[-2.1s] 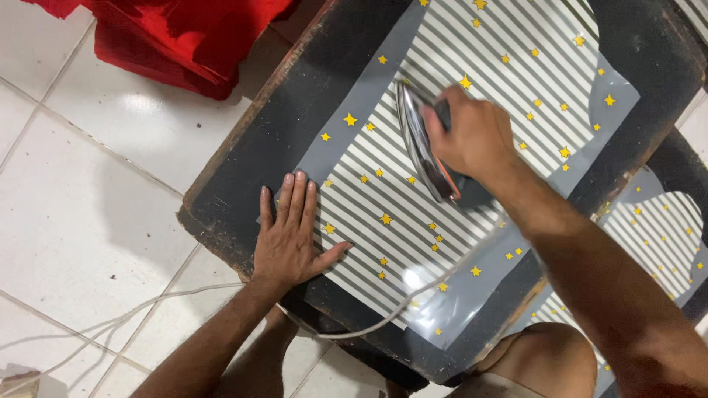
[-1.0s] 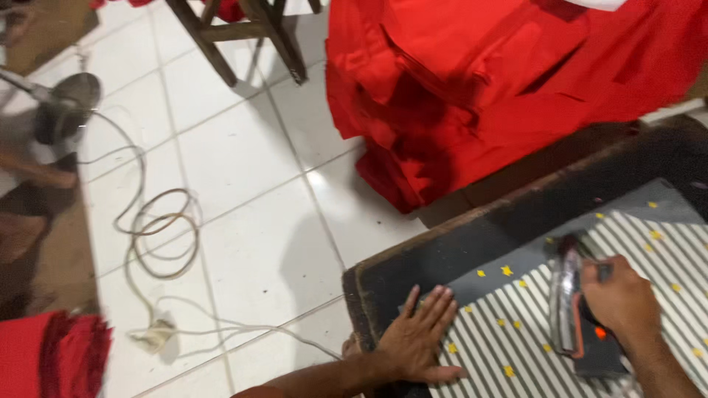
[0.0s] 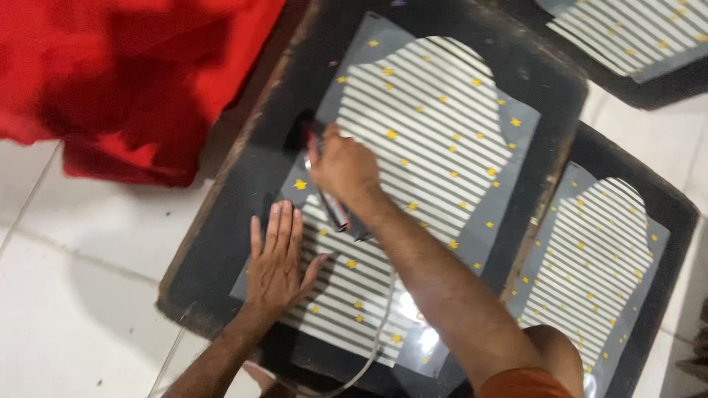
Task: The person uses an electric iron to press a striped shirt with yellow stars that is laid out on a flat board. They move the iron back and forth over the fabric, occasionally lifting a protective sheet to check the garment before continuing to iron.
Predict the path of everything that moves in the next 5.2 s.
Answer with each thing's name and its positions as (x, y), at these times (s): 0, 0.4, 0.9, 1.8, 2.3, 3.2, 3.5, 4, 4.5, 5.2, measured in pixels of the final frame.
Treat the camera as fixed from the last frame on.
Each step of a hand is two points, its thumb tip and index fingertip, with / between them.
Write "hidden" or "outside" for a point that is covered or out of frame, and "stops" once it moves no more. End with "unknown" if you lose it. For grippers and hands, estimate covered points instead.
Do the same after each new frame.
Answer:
chrome and black electric iron: (333, 186) (379, 173) (403, 152) (478, 168) (477, 167) (482, 170) (481, 155) (464, 109) (467, 108) (443, 107)
left hand: (328, 255)/(299, 211) (332, 253)/(304, 206) (323, 243)/(305, 205) (355, 232)/(338, 183) (352, 230)/(338, 183) (351, 223)/(335, 173) (347, 219)/(333, 173) (341, 215)/(328, 171) (329, 179)/(334, 137) (325, 172)/(329, 132)
right hand: (311, 146)/(331, 142) (367, 136)/(382, 131) (394, 111)/(413, 112) (477, 132)/(494, 129) (483, 132)/(509, 130) (500, 137)/(532, 133) (502, 122)/(514, 125) (489, 69)/(518, 68) (490, 66)/(512, 67) (459, 72)/(466, 77)

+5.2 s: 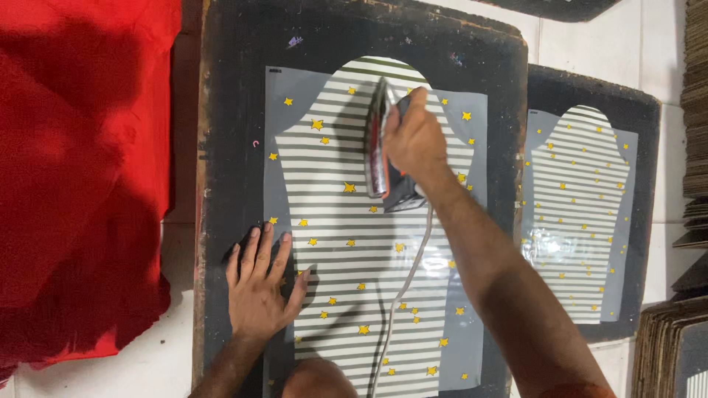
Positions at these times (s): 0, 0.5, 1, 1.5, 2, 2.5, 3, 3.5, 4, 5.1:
chrome and black electric iron: (393, 146) (385, 150) (369, 130) (333, 151) (333, 150) (332, 151) (334, 151) (333, 153) (386, 178) (346, 177)
right hand: (396, 107)/(404, 104) (384, 112)/(396, 109) (364, 89)/(379, 82) (318, 118)/(336, 107) (319, 117)/(335, 111) (319, 118)/(333, 113) (320, 118)/(335, 111) (316, 114)/(336, 108) (375, 150)/(390, 140) (336, 158)/(347, 139)

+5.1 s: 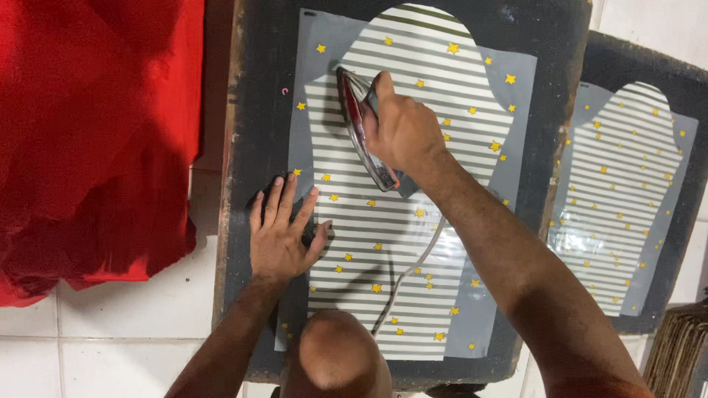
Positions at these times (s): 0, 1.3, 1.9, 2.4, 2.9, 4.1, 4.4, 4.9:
chrome and black electric iron: (374, 133) (576, 375) (603, 343) (602, 347) (601, 350) (597, 364) stops
translucent star transfer sheet: (404, 188) (404, 188) (404, 188) (404, 188) (404, 188) (405, 273) (412, 280) (413, 283)
left hand: (323, 224)/(316, 188) (273, 210)/(270, 177) (417, 305)/(418, 271) (423, 310)/(416, 269) (462, 373)/(473, 327) (464, 355)/(462, 336) (462, 350)/(454, 342) (451, 339)/(443, 334)
right hand: (366, 111)/(379, 93) (595, 372)/(609, 373) (635, 341)/(624, 363) unknown

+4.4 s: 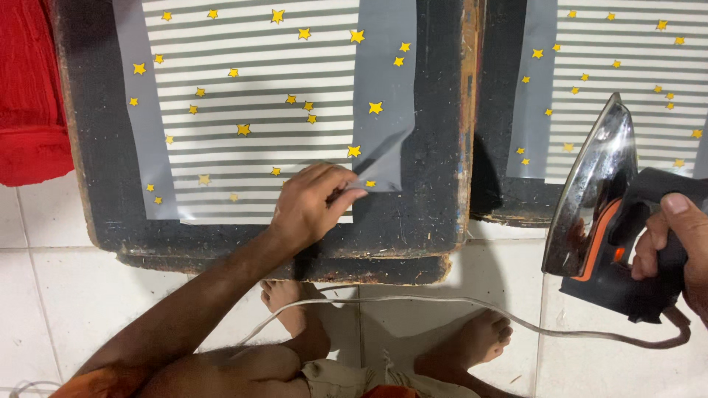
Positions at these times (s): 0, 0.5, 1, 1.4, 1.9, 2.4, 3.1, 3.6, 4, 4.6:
chrome and black electric iron: (614, 221) (606, 219) (365, 187) (230, 170) (261, 182) (261, 188) (280, 178) (255, 182) (249, 173) (255, 172)
translucent star transfer sheet: (265, 94) (266, 96) (249, 98) stops
white iron power cord: (431, 298) (431, 298) (431, 298) (431, 298) (431, 298) (304, 314) (245, 384) (340, 298) stops
left hand: (364, 192)/(354, 185) (348, 180)/(341, 178) (180, 113)/(144, 89) (53, 201)/(23, 176) (166, 284)/(187, 281) (299, 318)/(287, 293) outside (214, 345)/(211, 336) (267, 256)/(237, 232) (291, 248)/(258, 209)
right hand: (672, 199)/(658, 243) (654, 196)/(646, 240) (377, 207)/(379, 173) (219, 206)/(193, 174) (259, 194)/(251, 171) (287, 187)/(263, 151) (304, 191)/(295, 154) (261, 206)/(241, 153) (231, 194)/(247, 177) (237, 183)/(250, 175)

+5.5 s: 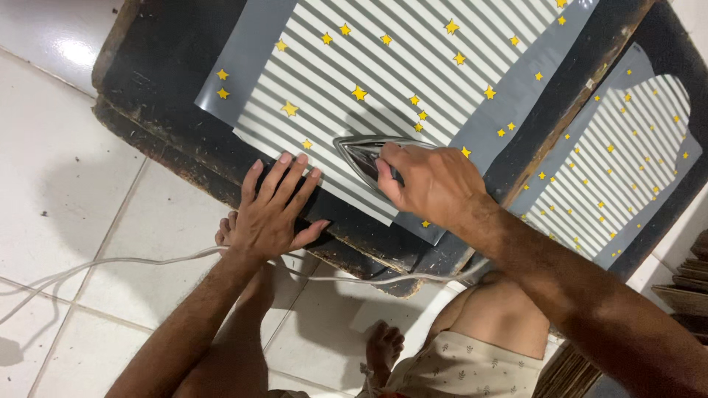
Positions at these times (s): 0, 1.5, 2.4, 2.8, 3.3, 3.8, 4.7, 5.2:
chrome and black electric iron: (393, 166) (304, 116) (337, 131) (403, 175) (372, 110) (394, 122) (401, 115) (406, 117)
translucent star transfer sheet: (404, 83) (404, 83) (404, 83) (404, 83) (404, 83) (404, 83) (404, 83) outside
left hand: (325, 217)/(320, 169) (269, 185)/(256, 150) (290, 186)/(278, 148) (280, 180)/(272, 147) (314, 162)/(291, 104) outside outside outside
right hand: (384, 165)/(389, 164) (271, 99)/(292, 86) (306, 114)/(330, 109) (390, 160)/(403, 157) (347, 78)/(366, 63) (359, 113)/(379, 113) stops

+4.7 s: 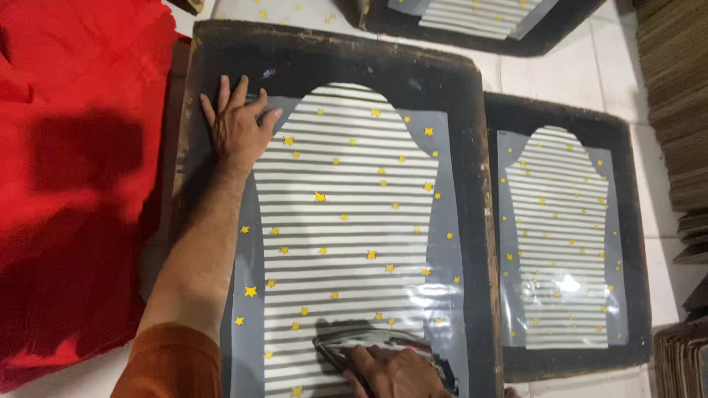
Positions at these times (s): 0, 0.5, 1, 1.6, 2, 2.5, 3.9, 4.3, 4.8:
translucent star transfer sheet: (345, 249) (345, 247) (343, 250) (344, 248) (347, 246) (351, 247) (351, 251) (356, 255) (361, 255)
left hand: (280, 111)/(268, 95) (282, 113)/(290, 107) (303, 146)/(308, 151) (315, 164)/(314, 163) (312, 175)/(313, 174) (305, 137)/(301, 138) (352, 274)/(348, 276) (369, 305)/(367, 305) (350, 296)/(349, 297)

